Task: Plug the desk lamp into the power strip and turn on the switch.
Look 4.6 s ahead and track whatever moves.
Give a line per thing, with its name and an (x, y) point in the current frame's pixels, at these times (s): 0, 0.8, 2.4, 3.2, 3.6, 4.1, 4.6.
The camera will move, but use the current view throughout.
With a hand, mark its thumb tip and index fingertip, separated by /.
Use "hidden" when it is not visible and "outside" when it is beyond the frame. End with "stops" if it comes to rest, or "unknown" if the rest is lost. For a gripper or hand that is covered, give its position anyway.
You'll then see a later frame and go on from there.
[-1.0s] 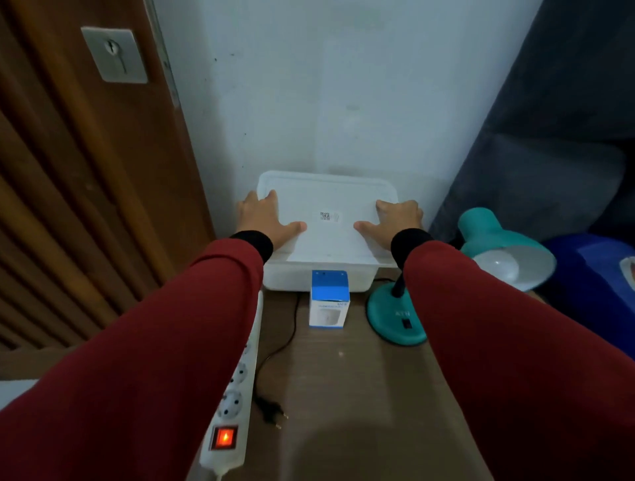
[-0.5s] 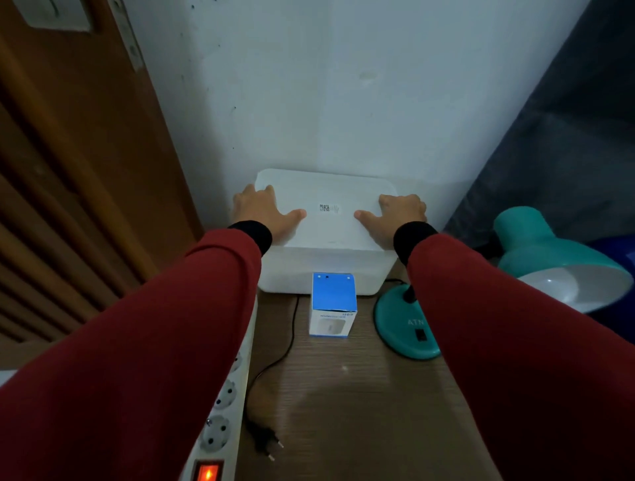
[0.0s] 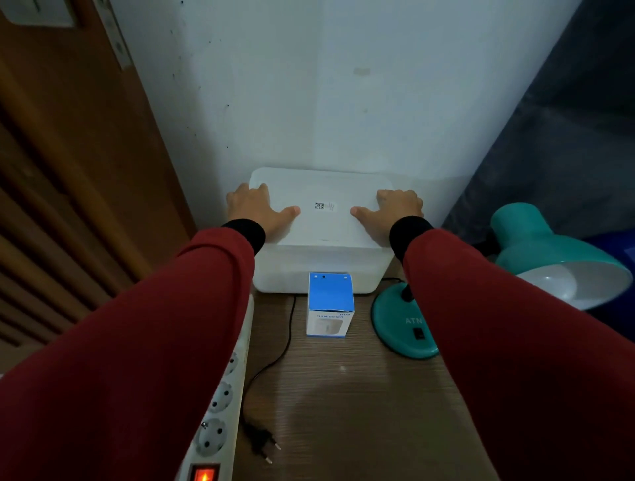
black lamp plug: (258, 438) (258, 438) (258, 438) (258, 438) (260, 419) (228, 415) (214, 430)
left hand: (295, 206)/(261, 194) (291, 204)/(256, 194) (158, 281)/(132, 270) (200, 466)/(193, 412) (201, 466)/(196, 411) (196, 463)/(195, 414) (197, 456)/(196, 413)
right hand: (354, 206)/(381, 207) (352, 204)/(377, 199) (322, 311)/(346, 311) (241, 452)/(254, 406) (254, 438)/(257, 403) (221, 419)/(236, 359) (206, 428)/(218, 404)

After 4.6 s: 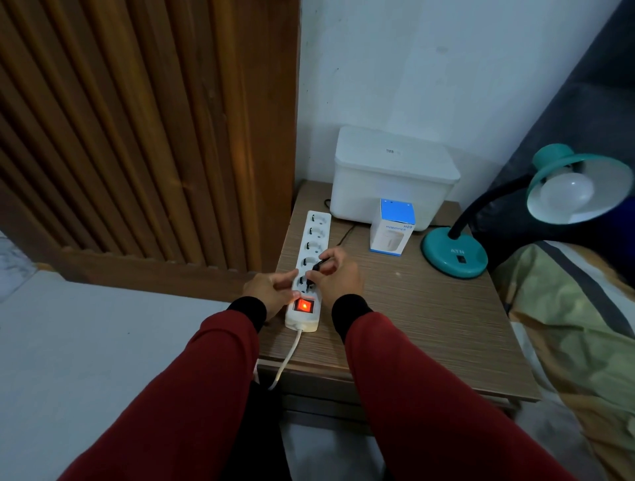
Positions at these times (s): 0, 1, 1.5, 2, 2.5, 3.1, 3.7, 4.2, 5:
left hand: (298, 294)/(294, 273) (311, 264)/(293, 261) unknown
right hand: (307, 275)/(317, 260) (328, 267)/(335, 254) unknown

